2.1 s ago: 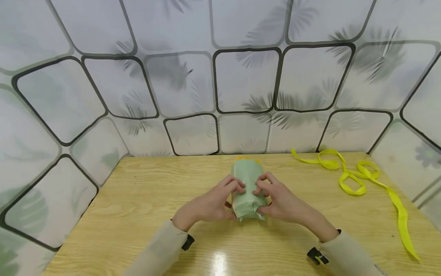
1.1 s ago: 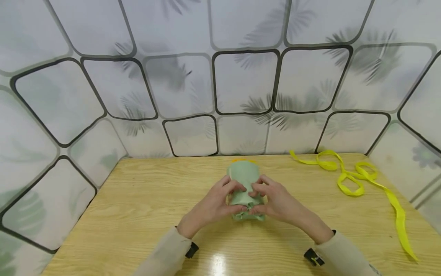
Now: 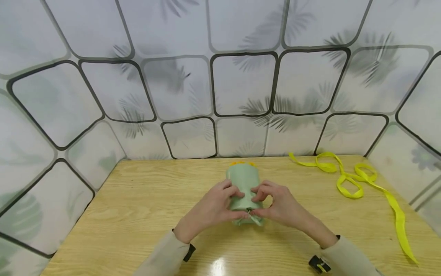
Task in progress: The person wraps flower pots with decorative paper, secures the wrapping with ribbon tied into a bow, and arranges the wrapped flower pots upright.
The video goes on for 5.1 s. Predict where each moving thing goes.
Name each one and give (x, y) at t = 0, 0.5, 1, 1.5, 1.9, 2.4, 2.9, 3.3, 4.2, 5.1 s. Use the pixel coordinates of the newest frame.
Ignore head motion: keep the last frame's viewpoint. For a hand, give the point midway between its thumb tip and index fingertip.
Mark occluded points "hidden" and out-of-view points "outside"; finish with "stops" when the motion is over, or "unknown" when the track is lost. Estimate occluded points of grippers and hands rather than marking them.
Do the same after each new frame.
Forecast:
long yellow ribbon: (357, 177) (357, 177) (357, 177) (353, 177) (352, 177) (350, 177) (339, 178) (331, 178) stops
right hand: (253, 207) (257, 210) (288, 175) (302, 165) (296, 164) (267, 153) (237, 146) (214, 147) (247, 176) (247, 208)

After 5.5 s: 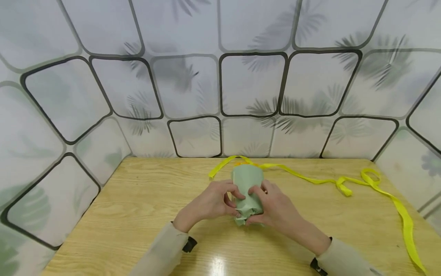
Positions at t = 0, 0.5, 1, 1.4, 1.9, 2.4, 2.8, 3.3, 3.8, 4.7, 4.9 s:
long yellow ribbon: (340, 182) (340, 182) (340, 182) (340, 181) (337, 181) (316, 181) (306, 180) (299, 178) (295, 178) stops
left hand: (240, 209) (241, 208) (232, 191) (213, 182) (200, 173) (179, 173) (167, 173) (150, 173) (145, 178) (199, 178) (197, 176)

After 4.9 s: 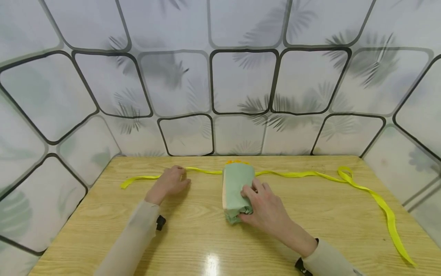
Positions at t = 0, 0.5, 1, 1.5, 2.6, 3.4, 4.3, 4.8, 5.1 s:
long yellow ribbon: (284, 175) (280, 174) (275, 175) (271, 175) stops
left hand: (189, 176) (179, 168) (170, 162) (149, 162) (140, 170) (234, 209) (244, 210) (248, 204) (248, 205)
right hand: (241, 207) (242, 207) (241, 207) (242, 207) (242, 207) (242, 206) (255, 203) (266, 197) (310, 185)

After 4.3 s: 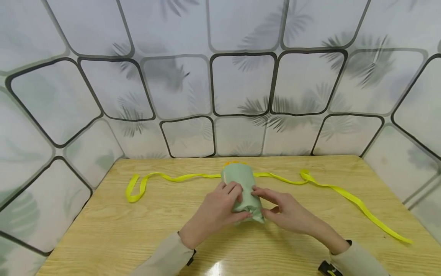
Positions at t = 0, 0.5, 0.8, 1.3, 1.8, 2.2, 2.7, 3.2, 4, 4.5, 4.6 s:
flower pot wrapped in green paper: (243, 191) (243, 190) (244, 190) (243, 189) (243, 189) (243, 192) (242, 191) (248, 174) (246, 175) stops
long yellow ribbon: (269, 175) (269, 175) (270, 174) (269, 175) (268, 174) (270, 173) (270, 173) (270, 173) (270, 173) (284, 177) (283, 177)
left hand: (244, 209) (249, 204) (249, 204) (249, 204) (246, 207) (238, 206) (237, 205) (244, 189) (240, 183) (200, 181) (198, 183)
right hand: (255, 202) (266, 196) (310, 184) (340, 187) (322, 176) (258, 204) (250, 203) (258, 186) (245, 178) (242, 175) (242, 176)

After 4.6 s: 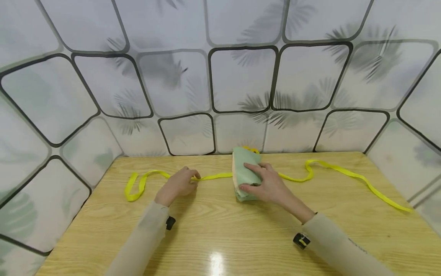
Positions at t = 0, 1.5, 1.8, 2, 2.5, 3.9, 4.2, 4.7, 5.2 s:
flower pot wrapped in green paper: (245, 174) (233, 193) (233, 192) (234, 192) (234, 192) (236, 193) (236, 193) (238, 192) (240, 193)
long yellow ribbon: (285, 177) (271, 183) (271, 183) (271, 184) (272, 183) (272, 184) (271, 184) (270, 183) (257, 180)
left hand: (198, 182) (178, 177) (127, 183) (130, 188) (155, 169) (229, 202) (232, 211) (234, 210) (240, 204)
right hand: (243, 175) (231, 196) (231, 195) (231, 195) (231, 195) (233, 195) (234, 195) (242, 193) (252, 185)

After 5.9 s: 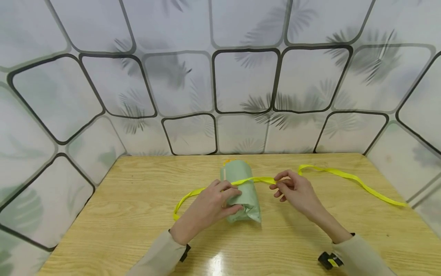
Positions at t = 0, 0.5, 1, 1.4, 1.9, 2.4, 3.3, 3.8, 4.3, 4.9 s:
right hand: (275, 181) (288, 180) (300, 179) (309, 180) (315, 183) (305, 187) (254, 192) (269, 191) (288, 187) (306, 184)

